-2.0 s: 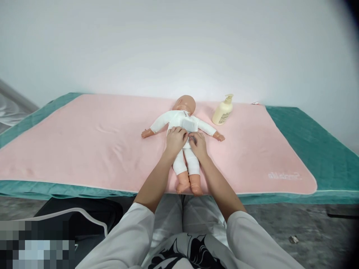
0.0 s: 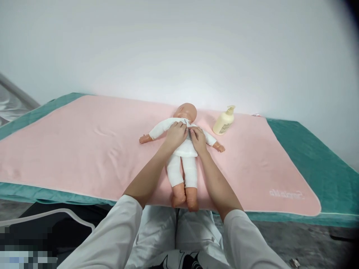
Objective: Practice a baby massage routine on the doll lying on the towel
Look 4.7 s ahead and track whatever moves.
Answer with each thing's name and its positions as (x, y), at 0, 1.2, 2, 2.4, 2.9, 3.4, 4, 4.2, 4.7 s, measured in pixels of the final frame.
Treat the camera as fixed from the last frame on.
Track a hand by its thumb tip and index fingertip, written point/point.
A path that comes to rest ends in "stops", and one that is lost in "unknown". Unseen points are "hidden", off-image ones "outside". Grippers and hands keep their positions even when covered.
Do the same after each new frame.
left hand: (186, 129)/(186, 129) (187, 132)/(186, 130) (187, 132)/(186, 126) (185, 132)/(185, 134) (184, 144)/(183, 149) (186, 145)/(185, 148) (185, 144)/(184, 148) stops
right hand: (191, 130)/(187, 129) (189, 131)/(186, 129) (188, 132)/(185, 126) (195, 136)/(191, 134) (193, 149)/(187, 153) (193, 149)/(187, 150) (191, 147)/(186, 149) (191, 148)/(187, 147) (191, 146)/(186, 145)

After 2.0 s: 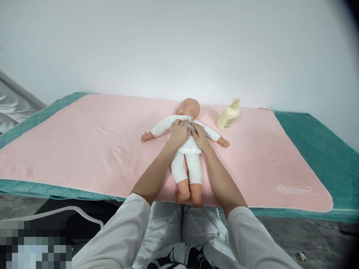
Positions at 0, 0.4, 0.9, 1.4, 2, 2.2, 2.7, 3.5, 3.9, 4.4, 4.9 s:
left hand: (189, 129)/(189, 123) (188, 129)/(188, 130) (187, 140)/(186, 146) (189, 142)/(189, 144) (188, 141)/(188, 144) (188, 141)/(188, 142) (187, 139)/(187, 142) (186, 138)/(189, 135) (186, 131)/(189, 127) (187, 130)/(189, 128) (188, 125)/(189, 127)
right hand: (191, 129)/(188, 123) (198, 132)/(194, 130) (196, 146)/(190, 150) (196, 145)/(191, 147) (194, 144)/(190, 146) (195, 144)/(190, 144) (194, 142)/(189, 142) (194, 140)/(195, 133) (196, 133)/(193, 127) (193, 131)/(190, 128) (192, 129)/(188, 126)

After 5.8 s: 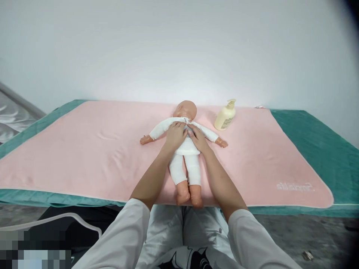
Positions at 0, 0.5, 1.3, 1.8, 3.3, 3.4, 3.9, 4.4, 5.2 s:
left hand: (186, 129)/(187, 125) (186, 130)/(188, 125) (187, 146)/(184, 152) (184, 143)/(186, 144) (185, 140)/(186, 141) (184, 140)/(186, 140) (184, 140)/(183, 138) (186, 133)/(187, 127) (186, 131)/(186, 126)
right hand: (188, 131)/(186, 124) (192, 131)/(190, 125) (191, 145)/(190, 151) (194, 142)/(189, 144) (192, 139)/(188, 140) (194, 138)/(189, 138) (194, 137)/(194, 132) (192, 133)/(189, 128) (191, 130)/(187, 126)

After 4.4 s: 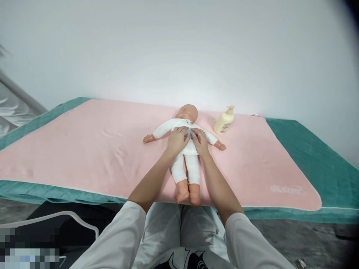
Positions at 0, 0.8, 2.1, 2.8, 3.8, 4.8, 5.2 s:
left hand: (187, 135)/(189, 129) (188, 132)/(188, 129) (188, 133)/(187, 127) (184, 138)/(184, 144) (186, 144)/(186, 149) (184, 141)/(187, 142) (184, 141)/(186, 142)
right hand: (193, 134)/(190, 130) (192, 132)/(189, 128) (189, 132)/(188, 126) (197, 142)/(191, 143) (193, 145)/(188, 149) (193, 145)/(190, 142) (193, 143)/(189, 143)

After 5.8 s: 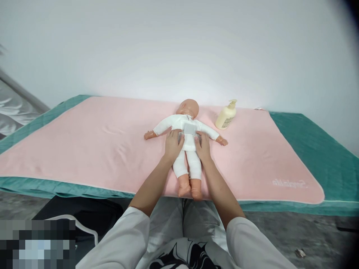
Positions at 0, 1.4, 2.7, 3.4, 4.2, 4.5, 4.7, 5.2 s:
left hand: (182, 135)/(183, 132) (188, 129)/(189, 127) (189, 128)/(189, 122) (184, 126)/(187, 127) (188, 137)/(187, 144) (186, 136)/(188, 140) stops
right hand: (196, 137)/(195, 132) (192, 129)/(189, 125) (191, 128)/(186, 122) (194, 131)/(191, 126) (194, 143)/(189, 144) (195, 141)/(190, 141) stops

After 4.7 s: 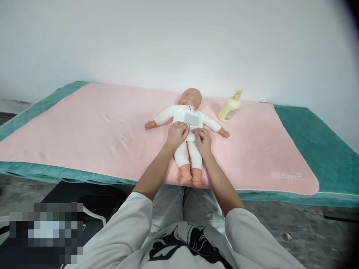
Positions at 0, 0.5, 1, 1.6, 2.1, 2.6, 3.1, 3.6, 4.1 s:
left hand: (189, 127)/(189, 132) (187, 126)/(190, 129) (188, 126)/(188, 130) (188, 127)/(189, 125) (189, 125)/(190, 120) (189, 122)/(189, 120) (190, 119)/(191, 117) (189, 116)/(189, 119) (190, 117)/(191, 114)
right hand: (196, 133)/(191, 132) (197, 132)/(192, 130) (196, 131)/(191, 131) (194, 129)/(190, 126) (195, 125)/(191, 122) (194, 122)/(191, 119) (193, 117)/(189, 115) (193, 115)/(189, 117) (192, 116)/(189, 113)

